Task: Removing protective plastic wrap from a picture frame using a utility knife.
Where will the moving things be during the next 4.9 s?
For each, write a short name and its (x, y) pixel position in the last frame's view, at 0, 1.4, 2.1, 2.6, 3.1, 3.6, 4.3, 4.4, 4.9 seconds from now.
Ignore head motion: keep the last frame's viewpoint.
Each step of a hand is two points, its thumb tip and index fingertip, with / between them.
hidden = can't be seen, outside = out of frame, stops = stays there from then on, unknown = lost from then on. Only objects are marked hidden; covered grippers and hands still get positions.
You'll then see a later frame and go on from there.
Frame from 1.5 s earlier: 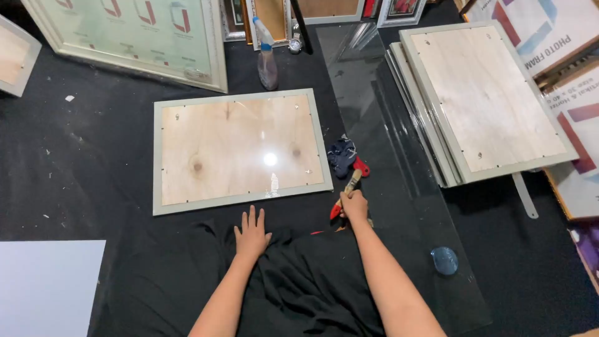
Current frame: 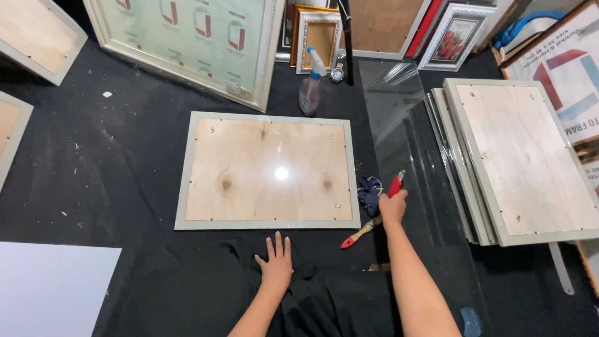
red utility knife: (396, 186) (324, 170) (355, 214) (357, 215) (374, 223) (373, 218) (313, 165) (297, 152) (221, 114)
left hand: (292, 269)/(286, 238) (302, 274)/(285, 231) (215, 213)/(204, 207) (197, 218)/(179, 211) (221, 226)/(186, 210) (235, 231)/(195, 212) (195, 215)/(174, 210) (195, 218)/(174, 212) (191, 217)/(170, 208)
right hand: (386, 194)/(396, 194) (328, 157)/(323, 160) (342, 214)/(363, 213) (343, 218)/(364, 220) (363, 226)/(379, 224) (370, 222)/(378, 215) (312, 160)/(310, 158) (296, 149)/(295, 146) (219, 117)/(223, 115)

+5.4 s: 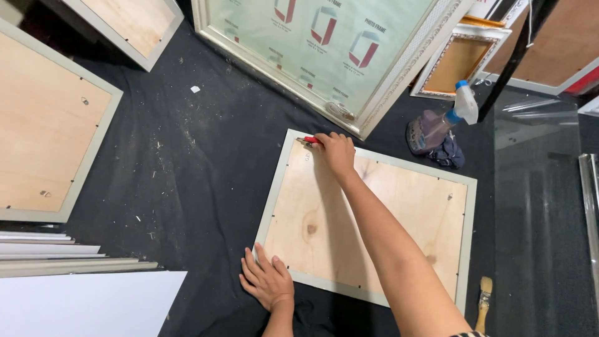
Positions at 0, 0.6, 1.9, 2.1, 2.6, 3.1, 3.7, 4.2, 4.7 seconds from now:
red utility knife: (316, 141) (315, 139) (319, 139) (317, 140) (320, 140) (311, 139) (327, 143) (333, 144) (312, 138)
right hand: (315, 144)/(316, 138) (314, 142)/(315, 135) (319, 141)/(319, 135) (318, 142)/(319, 136) (322, 142)/(321, 136) (311, 141)/(313, 135) (328, 146)/(330, 139) (334, 146)/(335, 140) (313, 141)/(313, 134)

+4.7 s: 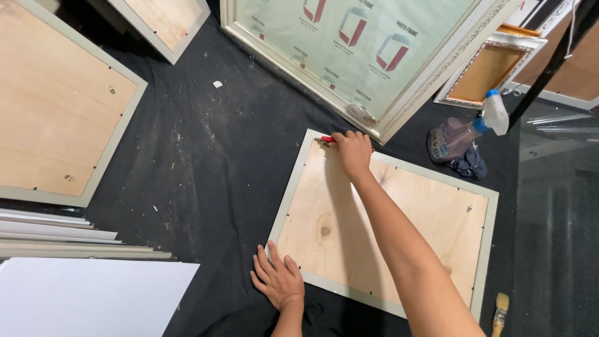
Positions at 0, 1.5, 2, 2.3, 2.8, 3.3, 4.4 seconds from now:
red utility knife: (332, 139) (359, 148) (358, 149) (360, 149) (363, 150) (361, 149) (372, 152)
right hand: (333, 142)/(334, 135) (360, 151)/(361, 145) (359, 151)/(361, 146) (361, 152)/(362, 146) (364, 153)/(364, 148) (362, 152)/(362, 146) (375, 155)/(375, 148)

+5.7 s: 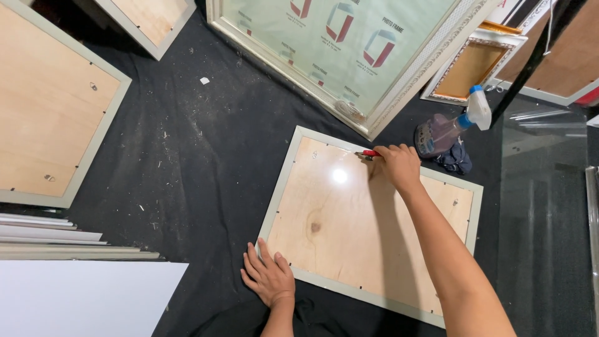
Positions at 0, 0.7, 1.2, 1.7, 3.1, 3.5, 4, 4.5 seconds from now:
red utility knife: (374, 154) (382, 157) (390, 160) (395, 161) (400, 160) (350, 146) stops
right hand: (378, 157)/(378, 149) (385, 161)/(384, 153) (394, 164)/(394, 156) (399, 165)/(399, 157) (401, 166)/(403, 157) (352, 150)/(352, 144) stops

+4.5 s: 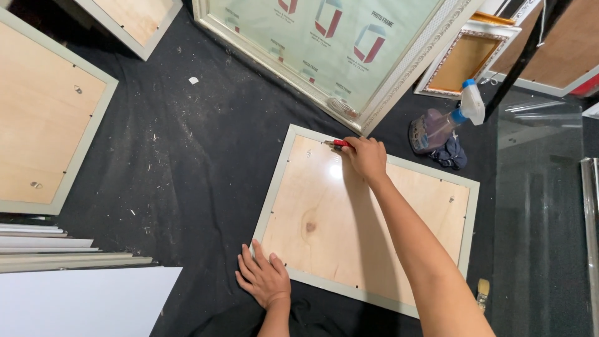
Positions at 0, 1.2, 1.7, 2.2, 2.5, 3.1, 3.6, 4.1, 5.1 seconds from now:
red utility knife: (343, 143) (371, 152) (387, 157) (390, 158) (395, 161) (405, 159) (397, 157) (404, 161) (430, 274)
right hand: (345, 147)/(345, 142) (375, 155)/(375, 148) (391, 161)/(391, 152) (396, 163)/(395, 154) (397, 164)/(398, 156) (407, 165)/(407, 157) (401, 161)/(400, 154) (410, 164)/(408, 158) (434, 269)/(428, 262)

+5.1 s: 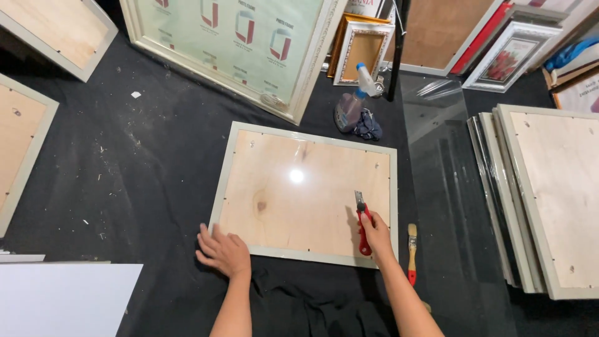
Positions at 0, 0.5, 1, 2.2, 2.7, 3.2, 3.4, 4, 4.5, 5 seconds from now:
red utility knife: (363, 223) (350, 159) (329, 136) stops
left hand: (230, 236)/(215, 226) (295, 231)/(283, 211) stops
right hand: (364, 217)/(360, 214) (350, 162)/(350, 157) (329, 139)/(327, 132) (330, 140)/(328, 133) (334, 141)/(331, 133) (331, 139)/(328, 133) (332, 140)/(329, 133) (332, 141)/(330, 134) (337, 139)/(334, 133) (333, 140)/(330, 134)

